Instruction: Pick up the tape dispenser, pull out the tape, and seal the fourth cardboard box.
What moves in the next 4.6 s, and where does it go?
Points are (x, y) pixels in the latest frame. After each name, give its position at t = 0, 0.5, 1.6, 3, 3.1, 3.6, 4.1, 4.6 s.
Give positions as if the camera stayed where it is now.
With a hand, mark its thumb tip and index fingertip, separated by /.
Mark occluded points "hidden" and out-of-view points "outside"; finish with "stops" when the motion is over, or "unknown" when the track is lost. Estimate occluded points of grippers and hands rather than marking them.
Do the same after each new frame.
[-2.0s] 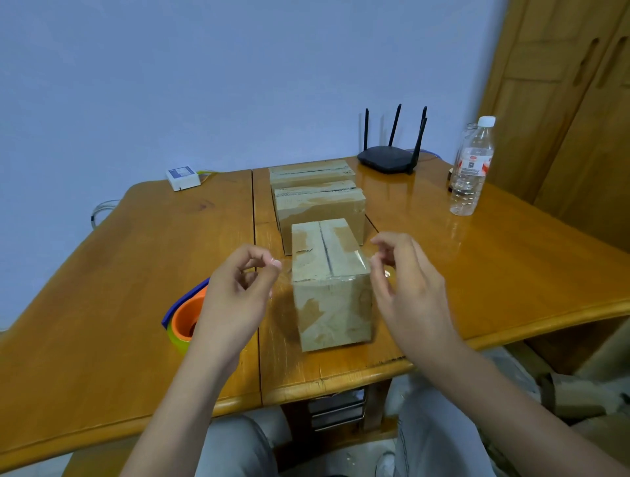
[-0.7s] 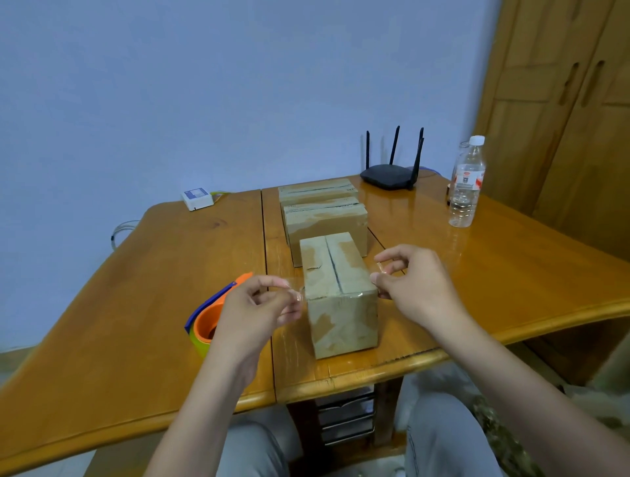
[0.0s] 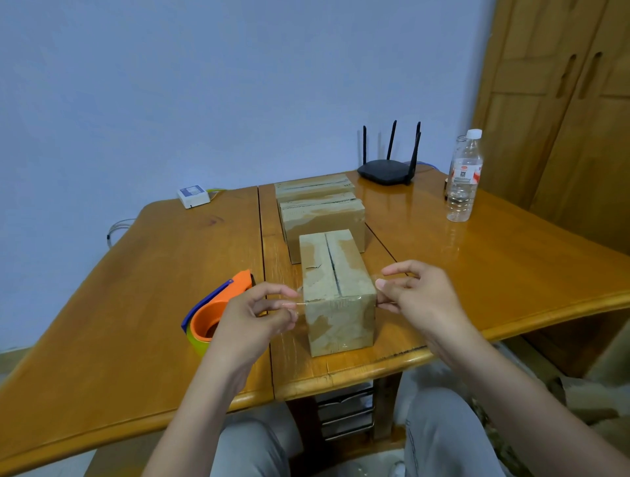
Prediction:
left hand: (292, 312)/(298, 293) (286, 311)/(296, 302) (291, 288)/(285, 280) (319, 305)/(327, 285) (301, 282)/(310, 276) (295, 293)/(300, 284) (301, 308)/(301, 293) (315, 315)/(311, 298)
right hand: (378, 282)/(382, 273) (378, 288)/(379, 284) (384, 287)/(384, 279) (376, 294)/(362, 272) (399, 280)/(386, 261) (369, 286)/(367, 282) (376, 300)/(376, 277) (381, 297)/(382, 283)

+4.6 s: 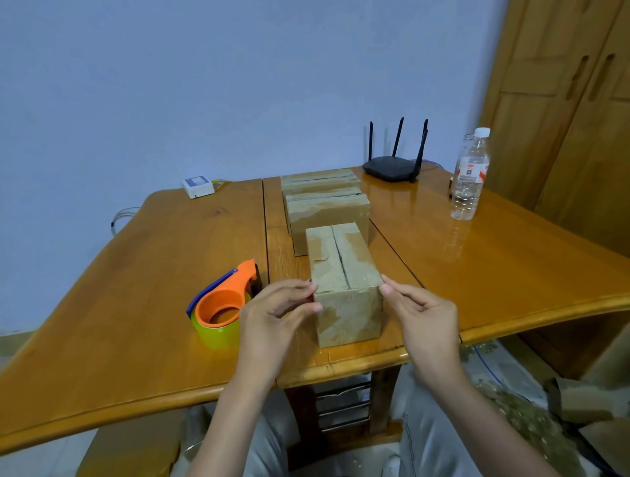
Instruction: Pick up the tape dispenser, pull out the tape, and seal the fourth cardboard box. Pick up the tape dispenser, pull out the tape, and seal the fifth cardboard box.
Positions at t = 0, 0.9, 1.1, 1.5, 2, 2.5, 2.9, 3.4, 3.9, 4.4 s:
small cardboard box: (345, 284) (345, 284) (345, 284) (342, 284) (290, 222) (186, 209) (184, 241) stops
small cardboard box: (328, 212) (328, 212) (328, 212) (328, 212) (328, 212) (328, 212) (328, 212) (328, 212) (335, 215) (358, 267)
left hand: (319, 305)/(315, 288) (323, 296)/(316, 288) (292, 259)/(302, 254) (318, 225)/(313, 220) (252, 173)/(253, 161) (166, 186)/(179, 185) (165, 225)/(169, 215) (278, 185)/(266, 178) (309, 199)/(284, 186) (320, 243)/(300, 226)
right hand: (384, 289)/(385, 276) (377, 280)/(381, 271) (399, 248)/(385, 255) (346, 249)/(346, 252) (292, 192)/(287, 184) (199, 190)/(200, 192) (192, 224)/(194, 226) (329, 164)/(338, 157) (364, 193)/(358, 204) (398, 248)/(402, 238)

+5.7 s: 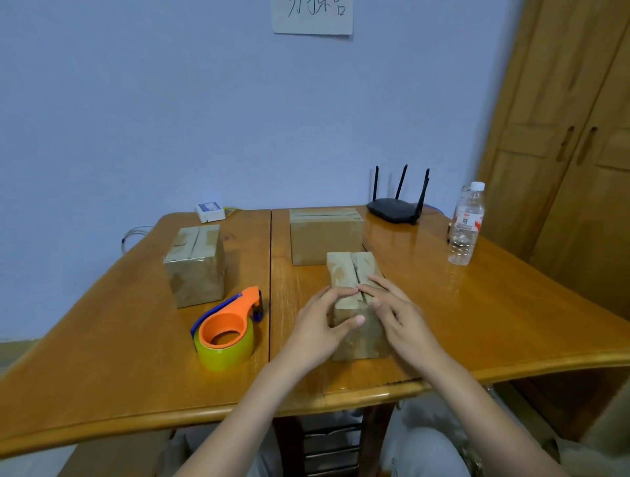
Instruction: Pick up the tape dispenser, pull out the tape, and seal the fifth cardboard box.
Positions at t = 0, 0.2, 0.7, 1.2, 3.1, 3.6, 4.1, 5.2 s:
orange and blue tape dispenser: (225, 331) (225, 331) (228, 333) (234, 333) hidden hidden (191, 233) (229, 331)
strip of clear tape: hidden hidden hidden hidden (307, 264) (272, 228) (307, 260) (315, 257)
left hand: (368, 313)/(360, 287) (303, 278)/(303, 260) (234, 335)/(217, 320) (240, 318)/(241, 321) unknown
right hand: (370, 296)/(355, 284) (357, 269)/(356, 249) (272, 288)/(271, 290) (265, 294)/(277, 277) (354, 261)/(360, 262) (296, 264)/(299, 267) (305, 255)/(309, 260) (317, 223)/(307, 205)

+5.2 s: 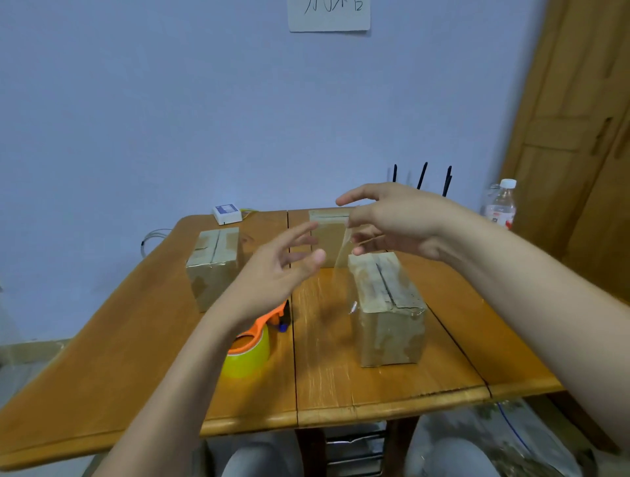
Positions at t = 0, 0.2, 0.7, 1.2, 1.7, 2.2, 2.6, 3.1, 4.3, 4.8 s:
strip of clear tape: (345, 262) (350, 249) (350, 237) (341, 266) (364, 275) (379, 276) (383, 293) (387, 285) (388, 298) (393, 303)
left hand: (327, 250)/(319, 220) (361, 260)/(349, 226) (328, 243)/(335, 241) (345, 267)/(339, 265) (358, 279)/(349, 273) (333, 290)/(335, 291) (340, 305)/(335, 299) (343, 285)/(337, 296) (337, 294)/(335, 305) (342, 298)/(339, 308)
right hand: (347, 226)/(336, 208) (356, 231)/(349, 224) (360, 219)/(363, 206) (335, 292)/(340, 220) (378, 277)/(379, 255) (423, 255)/(424, 256) (435, 269)/(434, 268) (439, 282)/(438, 282) (439, 285)/(443, 284) (446, 292)/(450, 289)

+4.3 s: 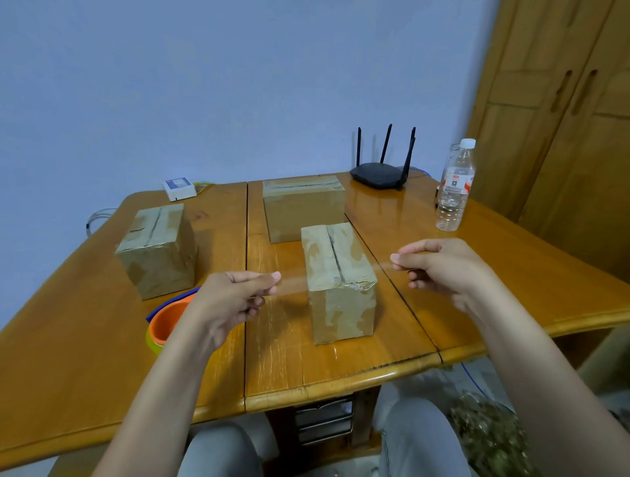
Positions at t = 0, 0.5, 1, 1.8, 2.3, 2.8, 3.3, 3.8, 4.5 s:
strip of clear tape: (337, 274) (342, 279) (340, 283) (337, 281) (345, 279) (346, 286) stops
left hand: (281, 274)/(280, 286) (286, 278)/(284, 289) (287, 282)/(285, 293) (284, 281)/(281, 292) (281, 283)/(282, 294) (301, 251)/(313, 249) (334, 272)/(340, 265) (339, 293)/(341, 283) (334, 297)/(338, 284)
right hand: (390, 257)/(395, 255) (398, 263)/(402, 260) (393, 271)/(399, 268) (391, 267)/(398, 262) (391, 274)/(397, 273) (383, 265)/(399, 259) (374, 257)/(370, 254) (353, 290)/(350, 276) (387, 276)/(383, 268)

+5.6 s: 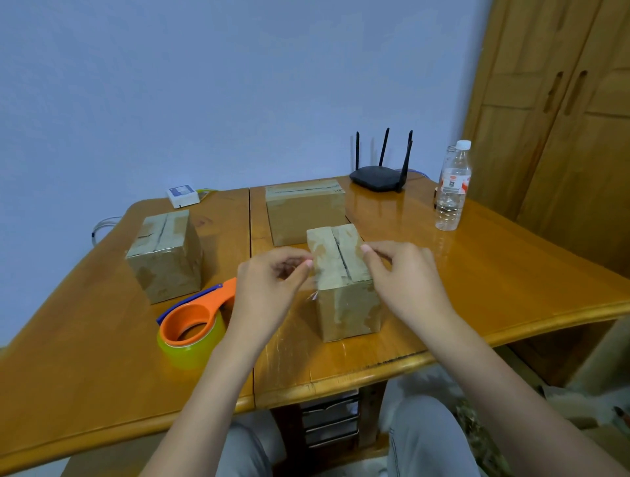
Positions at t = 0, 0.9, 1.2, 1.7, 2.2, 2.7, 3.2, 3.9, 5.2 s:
left hand: (307, 259)/(315, 255) (334, 300)/(315, 269) (312, 294)/(316, 277) (323, 298)/(324, 284) (327, 304)/(326, 283) (328, 304)/(335, 277) (336, 295)/(339, 273) (338, 293)/(337, 274) (288, 268)/(273, 234)
right hand: (367, 242)/(361, 240) (346, 255)/(342, 264) (345, 255)/(338, 258) (346, 253)/(340, 257) (379, 248)/(358, 238) (379, 300)/(368, 264) (371, 300)/(373, 277) (366, 289)/(364, 268) (368, 295)/(371, 223)

